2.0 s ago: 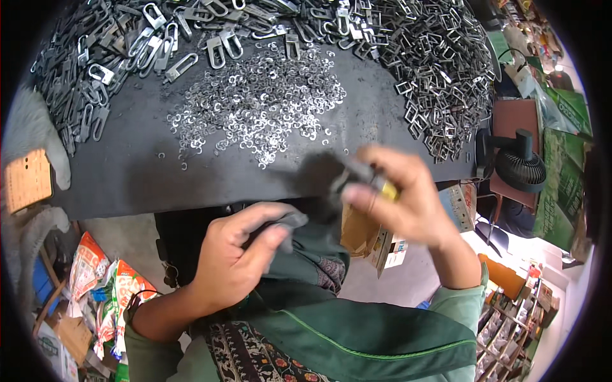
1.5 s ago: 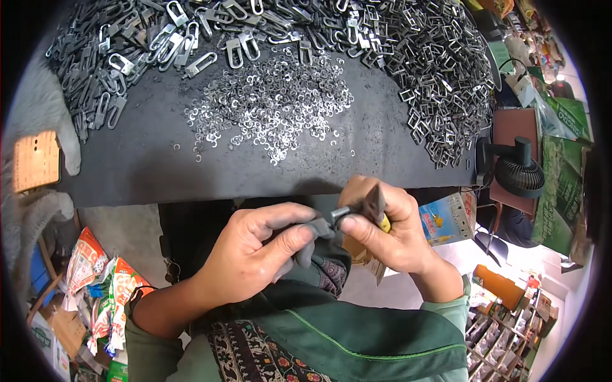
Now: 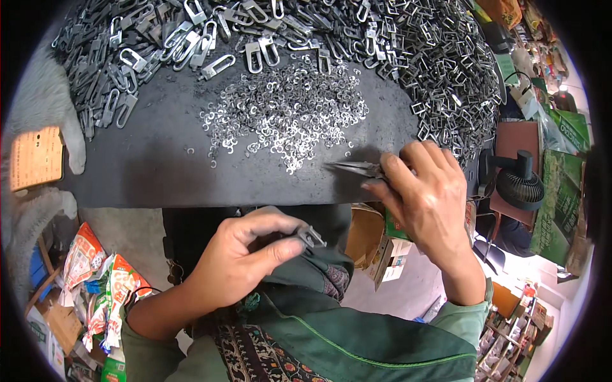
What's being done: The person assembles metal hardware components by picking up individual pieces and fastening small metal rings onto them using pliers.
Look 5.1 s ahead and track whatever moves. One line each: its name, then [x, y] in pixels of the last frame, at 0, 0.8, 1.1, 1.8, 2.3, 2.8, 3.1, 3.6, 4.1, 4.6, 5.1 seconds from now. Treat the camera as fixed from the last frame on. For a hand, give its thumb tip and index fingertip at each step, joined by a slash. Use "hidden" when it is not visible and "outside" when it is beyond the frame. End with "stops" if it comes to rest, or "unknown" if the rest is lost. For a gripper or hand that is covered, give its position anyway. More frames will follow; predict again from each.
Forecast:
yellow-handled needle-nose pliers: [373, 170] [359, 155] [358, 154] [358, 213] [356, 220] [306, 230] [421, 131] [388, 74] [379, 213] [377, 229] [358, 208]
metal snap hook: [295, 236] [303, 252] [301, 248] [296, 229] [297, 229] hidden hidden hidden hidden hidden hidden
rectangular metal loop: [313, 237] [322, 255] [320, 251] [313, 229] [314, 227] hidden hidden hidden hidden hidden hidden
small metal C-ring: hidden [326, 148] [326, 148] [309, 224] [307, 225] hidden hidden hidden hidden hidden hidden
metal snap hooks: hidden hidden hidden hidden hidden hidden [250, 23] [236, 185] [317, 232] [326, 238] [308, 251]
rectangular metal loop: hidden hidden hidden hidden hidden hidden hidden hidden [341, 219] [352, 227] [331, 248]
left hand: [298, 247]/[305, 238] [311, 262]/[316, 252] [309, 260]/[315, 250] [299, 234]/[307, 225] [301, 235]/[306, 220] [280, 45]/[247, 39] [260, 31]/[242, 17] [224, 167]/[245, 155] [318, 237]/[325, 227] [327, 248]/[330, 243] [311, 257]/[324, 242]
right hand: [375, 187]/[395, 174] [364, 172]/[379, 149] [364, 173]/[378, 150] [372, 229]/[380, 194] [359, 236]/[372, 208] [312, 242]/[325, 230] [414, 133]/[423, 125] [395, 81]/[400, 75] [349, 220]/[360, 210] [350, 236]/[356, 225] [357, 227]/[376, 202]

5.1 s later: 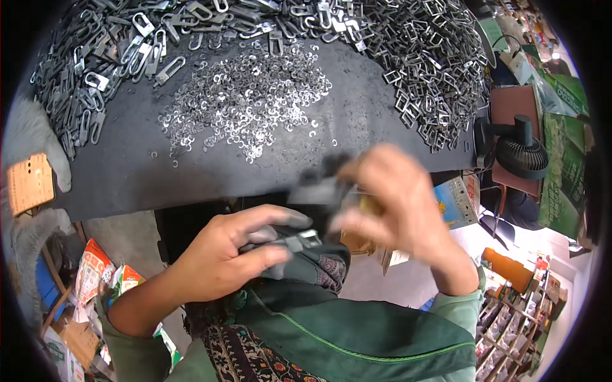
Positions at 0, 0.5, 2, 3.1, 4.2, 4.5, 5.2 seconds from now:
yellow-handled needle-nose pliers: [335, 193] [358, 115] [339, 232] [412, 94] [383, 160] [366, 206] [329, 215]
metal snap hooks: [285, 243] [280, 237] [271, 241] [279, 240] [307, 226] [316, 230] [297, 233]
rectangular metal loop: [309, 239] [301, 238] [291, 243] hidden hidden hidden hidden
small metal C-ring: [313, 134] [319, 123] [293, 241] hidden hidden hidden hidden
rectangular metal loop: hidden hidden hidden hidden hidden [335, 212] [316, 228]
left hand: [287, 249]/[302, 232] [287, 249]/[292, 232] [276, 243]/[280, 237] [275, 243]/[290, 239] [294, 228]/[309, 229] [309, 229]/[321, 234] [308, 246]/[317, 222]
right hand: [337, 214]/[354, 185] [365, 126]/[372, 103] [345, 243]/[356, 210] [412, 102]/[424, 96] [373, 167]/[382, 155] [331, 223]/[340, 216] [319, 232]/[337, 211]

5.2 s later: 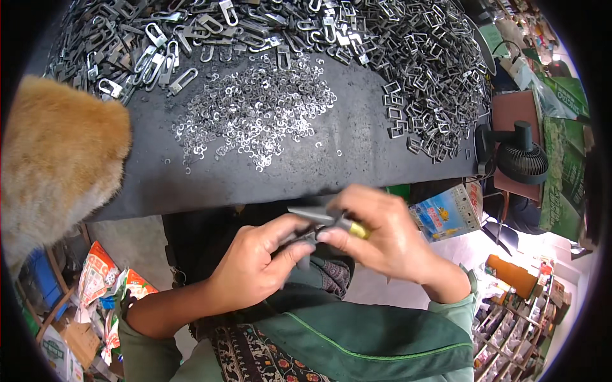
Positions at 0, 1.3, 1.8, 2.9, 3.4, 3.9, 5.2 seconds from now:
yellow-handled needle-nose pliers: [331, 220] [332, 156] [331, 207] [315, 231] [411, 132] [402, 131] [353, 172]
metal snap hooks: [301, 238] [277, 240] [273, 226] hidden hidden hidden hidden
rectangular metal loop: [318, 232] [296, 238] [289, 225] hidden hidden hidden hidden
small metal C-ring: [318, 144] [294, 167] [286, 225] hidden hidden hidden hidden
metal snap hooks: hidden hidden hidden hidden outside [268, 222] [279, 228]
left hand: [311, 250]/[320, 227] [285, 249]/[288, 234] [278, 234]/[281, 224] [254, 24]/[277, 15] [194, 2]/outside [264, 234]/[279, 207] [282, 235]/[297, 220]
right hand: [322, 236]/[339, 216] [347, 171]/[352, 143] [333, 224]/[338, 189] [328, 244]/[329, 221] [409, 140]/[416, 128] [408, 143]/[408, 125] [346, 191]/[369, 172]

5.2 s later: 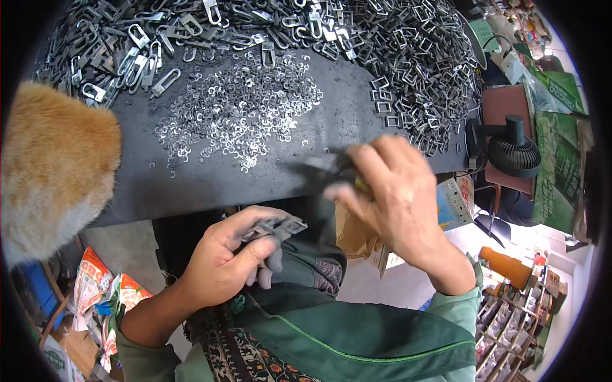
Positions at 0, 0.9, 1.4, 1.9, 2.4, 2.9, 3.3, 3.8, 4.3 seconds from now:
yellow-handled needle-nose pliers: [342, 170] [340, 202] [343, 213] [402, 147] [362, 192] [340, 201] [369, 150] [362, 152] [341, 212]
metal snap hooks: [268, 229] [269, 223] [278, 223] [243, 224] [295, 223] [301, 230] [274, 246] [277, 244] [283, 230]
rectangular metal loop: [293, 225] [295, 227] [303, 228] [261, 225] hidden hidden hidden hidden hidden
small metal C-ring: [305, 143] [288, 214] [291, 227] hidden hidden hidden hidden hidden hidden
rectangular metal loop: hidden hidden hidden hidden [331, 199] [316, 220] [295, 249] [297, 245] [301, 230]
small metal C-ring: [327, 150] [327, 150] [327, 150] [327, 150] [327, 150] [327, 150] [327, 150] [324, 152] [290, 228]
left hand: [272, 237]/[286, 221] [284, 233]/[289, 225] [288, 234]/[296, 227] [238, 234]/[251, 220] [290, 227]/[300, 224] [293, 231]/[297, 219] [281, 254]/[292, 243] [286, 254]/[292, 242] [287, 238]/[294, 231]
right hand: [336, 190]/[358, 170] [347, 214]/[361, 185] [342, 234]/[352, 191] [402, 150]/[405, 137] [332, 204]/[343, 199] [313, 219]/[316, 226] [373, 166]/[383, 144] [368, 167]/[379, 146] [346, 228]/[357, 194]

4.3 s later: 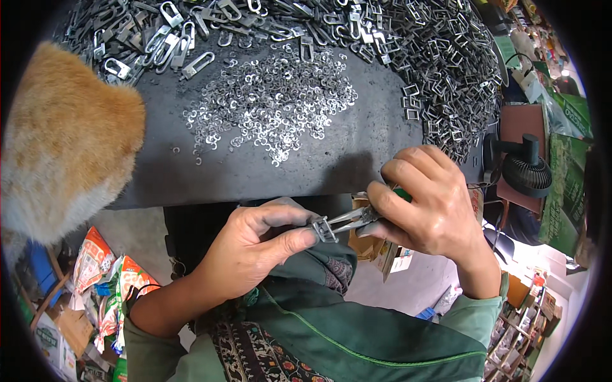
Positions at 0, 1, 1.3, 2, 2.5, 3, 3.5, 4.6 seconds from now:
yellow-handled needle-nose pliers: [367, 215] [403, 186] [448, 159] [444, 144] [436, 148] [431, 145] [433, 148] [405, 160]
metal snap hooks: hidden hidden hidden hidden [337, 119] [305, 221] hidden [311, 222]
left hand: [311, 237]/[317, 230] [256, 17]/[263, 3] [291, 30]/[290, 31] outside [365, 149]/[370, 102] [318, 233]/[328, 216] unknown
right hand: [369, 231]/[384, 199] [397, 189]/[413, 180] [444, 158]/[455, 144] [438, 141]/[448, 131] [432, 145]/[443, 137] [429, 147]/[441, 137] [432, 149]/[444, 139] [416, 168]/[412, 149]

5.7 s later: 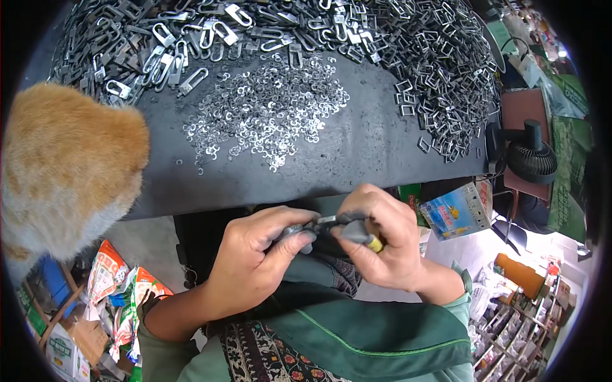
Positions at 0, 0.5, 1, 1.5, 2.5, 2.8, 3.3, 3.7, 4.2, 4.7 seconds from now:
yellow-handled needle-nose pliers: [361, 234] [340, 213] [385, 140] [368, 152] [391, 141] [377, 138] [375, 130] [369, 131] [370, 129] [359, 201]
metal snap hooks: [299, 229] [300, 237] [279, 242] [300, 247] [299, 242] [305, 249] [302, 242] [299, 239] [294, 235] [283, 225]
rectangular metal loop: [327, 222] [320, 230] [302, 242] [322, 248] [322, 243] [328, 252] [325, 242] [334, 227] [317, 233] [313, 223]
small metal C-ring: hidden hidden hidden hidden [335, 140] [335, 140] [335, 140] [335, 140] [332, 141] [308, 218]
left hand: [308, 236]/[313, 220] [309, 246]/[313, 236] [295, 248]/[303, 243] [315, 256]/[320, 247] [315, 251]/[319, 246] [321, 259]/[324, 250] [311, 257]/[315, 242] [306, 230]/[319, 216] [301, 238]/[307, 219] [303, 234]/[308, 222]
right hand: [337, 231]/[347, 218] [321, 239]/[330, 233] [385, 158]/[403, 148] [372, 169]/[386, 154] [391, 158]/[406, 145] [383, 151]/[393, 131] [384, 142]/[388, 117] [380, 140]/[383, 116] [377, 143]/[387, 121] [366, 218]/[379, 183]

